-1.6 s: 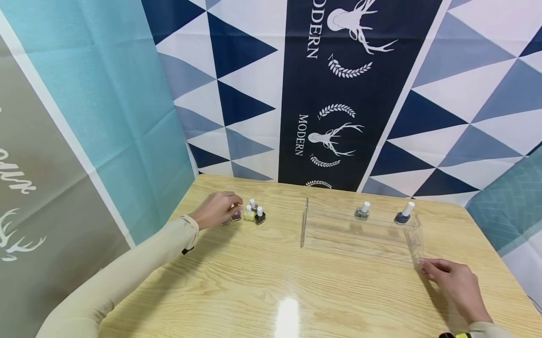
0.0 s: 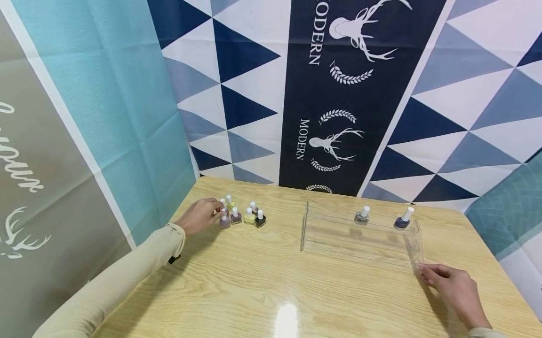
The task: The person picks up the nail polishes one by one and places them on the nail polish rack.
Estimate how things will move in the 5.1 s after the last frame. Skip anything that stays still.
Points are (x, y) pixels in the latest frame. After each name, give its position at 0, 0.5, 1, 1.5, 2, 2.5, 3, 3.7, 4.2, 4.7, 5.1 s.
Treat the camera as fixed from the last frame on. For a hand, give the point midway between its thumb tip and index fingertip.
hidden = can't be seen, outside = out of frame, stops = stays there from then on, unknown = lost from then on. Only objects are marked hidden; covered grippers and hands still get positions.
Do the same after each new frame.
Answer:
light mauve nail polish bottle with white cap: (224, 219) (224, 218) (225, 219) (227, 219) (232, 221) (235, 220) (240, 219) (253, 214) (263, 210) (270, 208) (274, 207)
left hand: (233, 214) (234, 212) (235, 213) (237, 214) (241, 216) (245, 213) (250, 211) (263, 206) (273, 203) (280, 201) (285, 199)

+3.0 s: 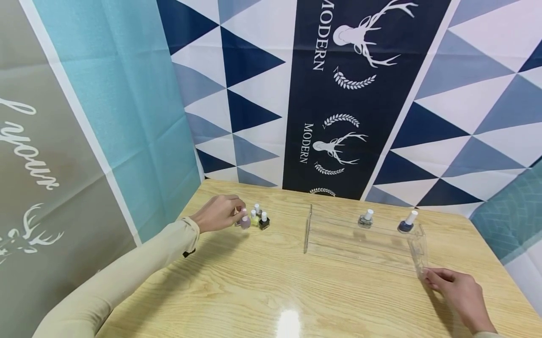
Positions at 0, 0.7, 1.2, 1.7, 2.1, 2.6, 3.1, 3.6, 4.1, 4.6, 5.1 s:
light mauve nail polish bottle with white cap: (245, 220) (258, 215) (267, 212) (274, 210) (279, 208) (284, 207) (290, 205) (296, 204) (302, 204) (306, 204) (312, 204)
left hand: (254, 213) (268, 208) (277, 205) (285, 202) (289, 201) (295, 200) (302, 198) (308, 198) (314, 198) (319, 197) (325, 197)

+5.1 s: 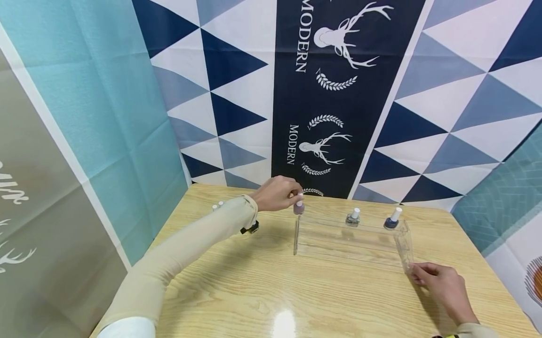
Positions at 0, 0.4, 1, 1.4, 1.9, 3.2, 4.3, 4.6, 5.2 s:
light mauve nail polish bottle with white cap: (299, 205) (303, 205) (309, 205) (315, 205) (318, 207) stops
left hand: (312, 197) (316, 197) (322, 196) (328, 198) (331, 199) (334, 204) (302, 197) (286, 198) (258, 203)

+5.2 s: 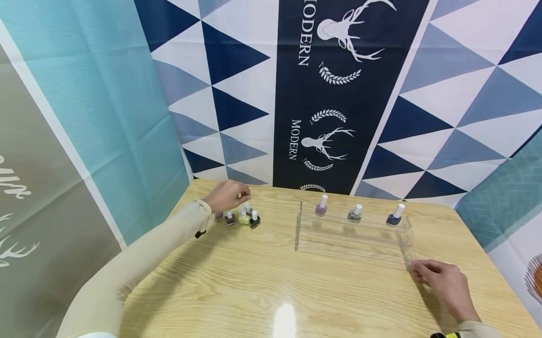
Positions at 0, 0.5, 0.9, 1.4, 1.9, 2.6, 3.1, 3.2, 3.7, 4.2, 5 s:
left hand: (259, 199) (244, 206) (237, 211) (236, 211) (238, 213) (237, 215) (235, 216) (235, 216) (236, 216) (241, 215) (244, 214)

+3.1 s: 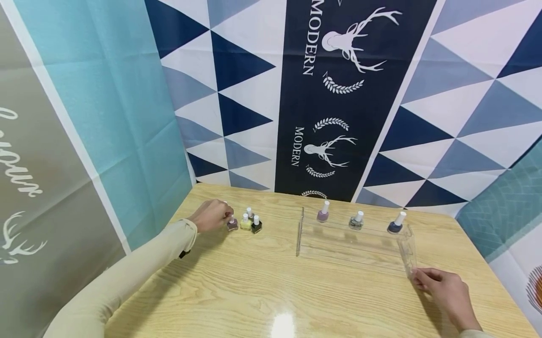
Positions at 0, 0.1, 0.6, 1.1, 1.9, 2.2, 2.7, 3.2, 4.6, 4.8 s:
plum square nail polish bottle with white cap: (232, 223) (232, 223) (232, 222) (236, 223) (240, 222) (243, 222) (249, 219) (255, 219) (272, 220) (275, 220)
left hand: (237, 220) (238, 220) (239, 220) (244, 219) (247, 218) (250, 217) (255, 216) (264, 215) (281, 215) (284, 215)

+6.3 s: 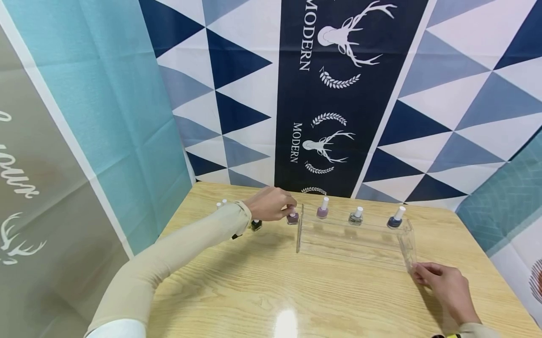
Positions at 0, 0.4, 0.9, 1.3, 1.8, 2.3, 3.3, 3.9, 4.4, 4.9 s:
plum square nail polish bottle with white cap: (292, 217) (298, 217) (306, 216) (312, 218) (318, 223) (322, 225) stops
left hand: (300, 212) (307, 212) (315, 212) (322, 214) (328, 218) (331, 220) (332, 222) (332, 223) (331, 223) (315, 209)

